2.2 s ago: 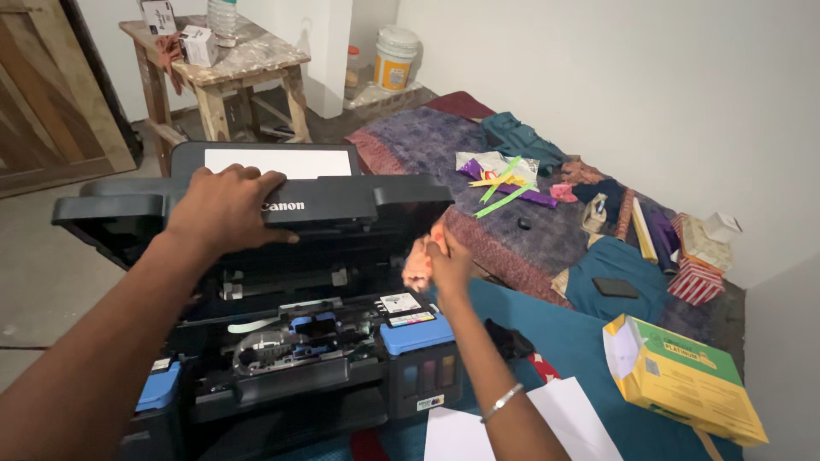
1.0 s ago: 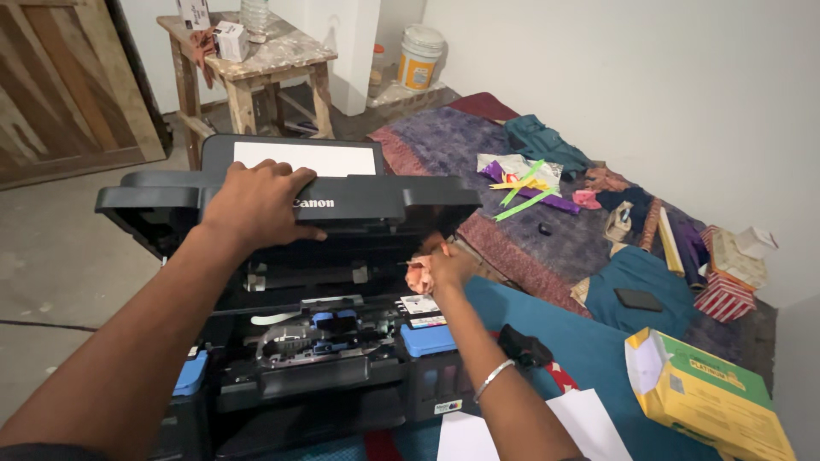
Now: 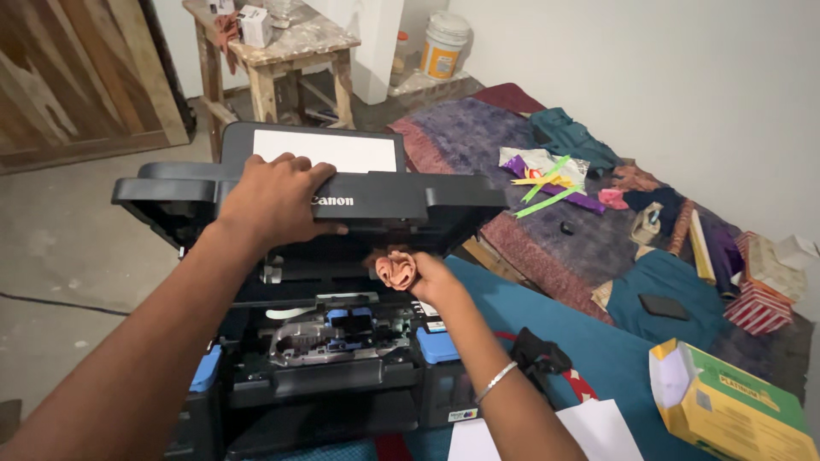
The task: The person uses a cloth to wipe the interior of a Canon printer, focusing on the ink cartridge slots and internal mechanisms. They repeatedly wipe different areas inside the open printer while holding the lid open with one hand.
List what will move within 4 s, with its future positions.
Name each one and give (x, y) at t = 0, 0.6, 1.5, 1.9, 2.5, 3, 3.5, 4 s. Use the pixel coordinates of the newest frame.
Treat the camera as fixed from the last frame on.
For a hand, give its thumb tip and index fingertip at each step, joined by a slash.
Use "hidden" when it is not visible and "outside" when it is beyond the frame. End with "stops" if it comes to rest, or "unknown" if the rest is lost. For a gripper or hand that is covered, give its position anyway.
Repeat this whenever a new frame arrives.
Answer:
orange cloth: (396, 269) (398, 283) (351, 267) hidden hidden hidden hidden hidden
right hand: (397, 257)/(393, 255) (400, 266)/(391, 261) (350, 278)/(345, 276) (252, 282)/(258, 253) (257, 264)/(262, 237) (236, 275)/(244, 248) (220, 286)/(227, 263) (208, 286)/(219, 285)

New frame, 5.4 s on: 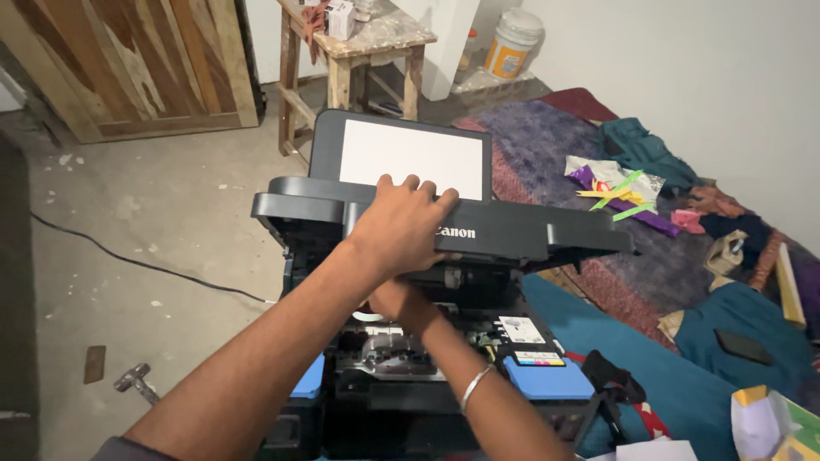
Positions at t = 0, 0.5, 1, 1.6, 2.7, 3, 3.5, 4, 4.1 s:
orange cloth: hidden (381, 296) (425, 298) (430, 317) (468, 345) (459, 352) (462, 356) (472, 355) (449, 311)
black Canon printer lid: (438, 229) (435, 229) (436, 229) (431, 234) (425, 236) (421, 237) (418, 235) (426, 234) (425, 231)
left hand: (447, 258)/(445, 199) (449, 260)/(440, 203) (451, 261)/(444, 200) (438, 262)/(440, 201) (435, 268)/(443, 202) stops
right hand: (359, 285)/(350, 263) (388, 297)/(375, 298) (418, 302)/(423, 296) (449, 321)/(419, 314) (451, 315)/(462, 328) (443, 310)/(459, 322) (462, 330)/(468, 311) (475, 329)/(452, 318) (453, 333)/(438, 318)

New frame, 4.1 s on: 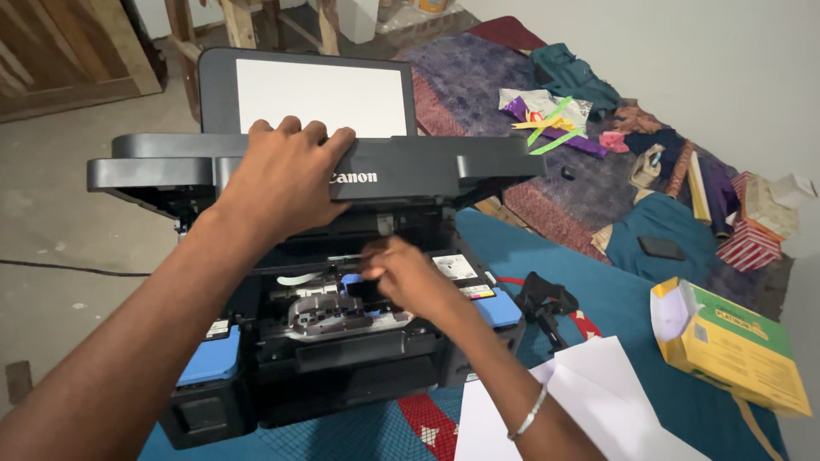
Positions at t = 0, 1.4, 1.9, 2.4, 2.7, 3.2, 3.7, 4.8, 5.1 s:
orange cloth: (375, 260) (406, 297) (332, 278) (321, 300) (332, 310) (311, 306) (289, 302) (280, 302) (327, 271)
right hand: (381, 282)/(365, 268) (375, 300)/(352, 274) (348, 276)/(306, 268) (331, 303)/(323, 299) (340, 314)/(319, 301) (344, 305)/(327, 301) (291, 317)/(287, 307) (282, 304)/(261, 281) (332, 276)/(319, 273)

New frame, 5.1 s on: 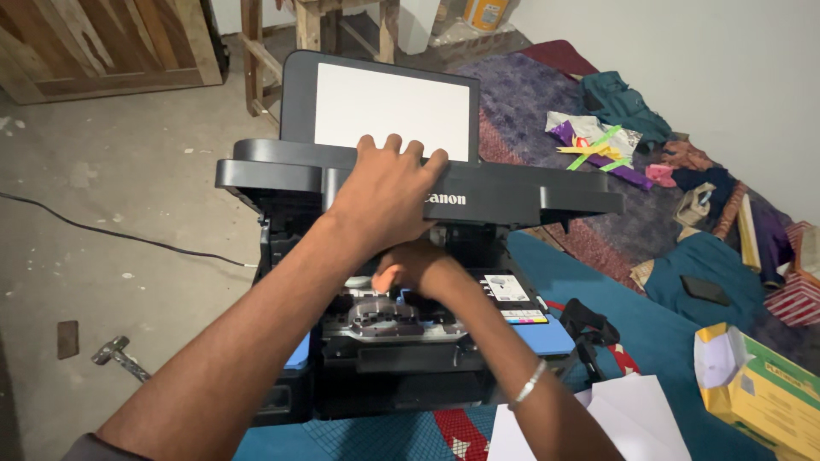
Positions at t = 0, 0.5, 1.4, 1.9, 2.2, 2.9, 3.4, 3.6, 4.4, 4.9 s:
orange cloth: (386, 278) (502, 262) (530, 299) (534, 328) (539, 325) (487, 312) (503, 311) (520, 317) (568, 327) (538, 322)
black Canon printer lid: (423, 196) (412, 199) (399, 204) (396, 206) (395, 207) (392, 209) (388, 206) (386, 205) stops
left hand: (424, 225)/(435, 160) (418, 230)/(428, 162) (412, 229)/(420, 169) (408, 235)/(418, 174) (407, 238)/(416, 174) (405, 236)/(411, 178) (403, 235)/(408, 169) (397, 234)/(404, 171) (386, 234)/(391, 169) (389, 239)/(401, 168)
right hand: (390, 284)/(377, 279) (509, 267)/(492, 256) (539, 304)/(517, 291) (550, 329)/(528, 322) (548, 328)/(531, 319) (493, 312)/(489, 298) (523, 314)/(501, 303) (537, 327)/(519, 319) (564, 327)/(545, 312) (559, 327)/(532, 320)

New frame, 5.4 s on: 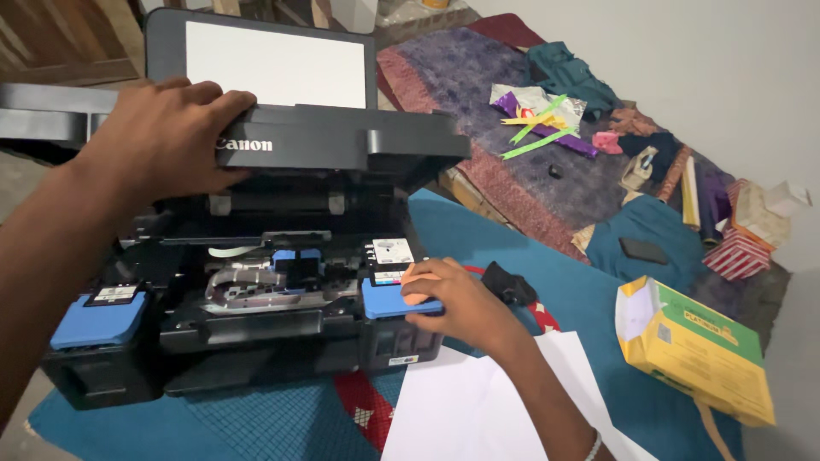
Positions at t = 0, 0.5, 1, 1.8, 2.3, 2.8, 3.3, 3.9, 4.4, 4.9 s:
orange cloth: (418, 287) (404, 272) (404, 244) (399, 236) (368, 282) (398, 279) (383, 274) (378, 274) (410, 280) (460, 327)
black Canon printer lid: (218, 141) (221, 153) (220, 152) (223, 154) (217, 151) (220, 149) (219, 153) (223, 152) (224, 160) (220, 163)
blue color ink tank cover: (396, 300) (385, 291) (383, 274) (384, 264) (378, 257) (378, 257) (378, 257) (377, 260) (382, 267) (391, 285)
left hand: (237, 175)/(237, 96) (240, 186)/(240, 115) (239, 184)/(240, 114) (239, 188)/(239, 121) (235, 182)/(237, 112) (235, 187)/(236, 114) (242, 187)/(238, 113) (241, 187)/(240, 116) (243, 191)/(238, 124) (237, 201)/(232, 127)
right hand: (413, 323)/(406, 299) (402, 295)/(398, 286) (400, 263)/(394, 256) (388, 238)/(388, 231) (371, 293)/(363, 279) (400, 288)/(392, 274) (390, 303)/(373, 297) (396, 305)/(365, 289) (421, 305)/(400, 297) (439, 325)/(448, 311)

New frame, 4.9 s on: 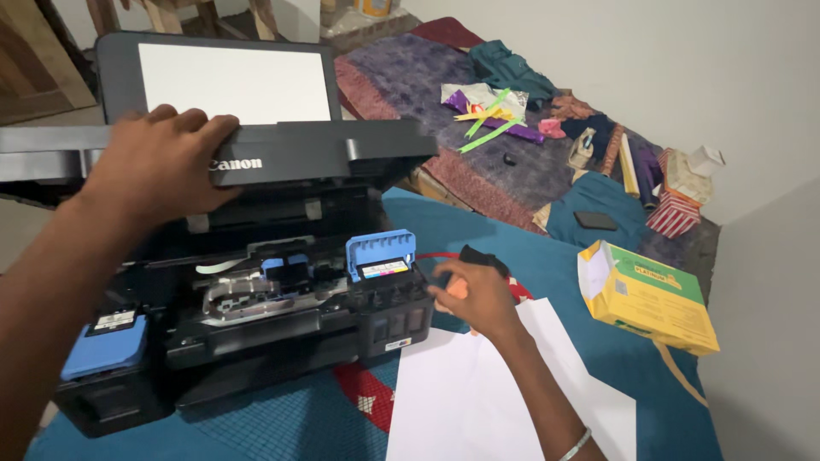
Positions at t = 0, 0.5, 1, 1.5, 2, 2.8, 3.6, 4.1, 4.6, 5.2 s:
orange cloth: (454, 293) (446, 303) (443, 314) (439, 316) (440, 321) (439, 329) (432, 331) (366, 321) (364, 314) (367, 312)
black Canon printer lid: (211, 161) (208, 170) (202, 178) (202, 196) (209, 220) (220, 250) (223, 266) (239, 271) (256, 265) (260, 263)
left hand: (231, 197)/(220, 126) (226, 203)/(220, 129) (217, 212)/(213, 134) (216, 221)/(217, 144) (211, 241)/(232, 161) (212, 267)/(237, 195) (247, 298)/(236, 207) (222, 288)/(244, 213) (135, 387)/(105, 365) (52, 282)/(88, 289)
right hand: (434, 293)/(440, 281) (426, 303)/(424, 286) (420, 327)/(418, 276) (419, 329)/(416, 283) (418, 337)/(416, 291) (418, 335)/(417, 293) (414, 336)/(418, 294) (369, 264)/(363, 291) (367, 259)/(356, 287) (372, 256)/(357, 282)

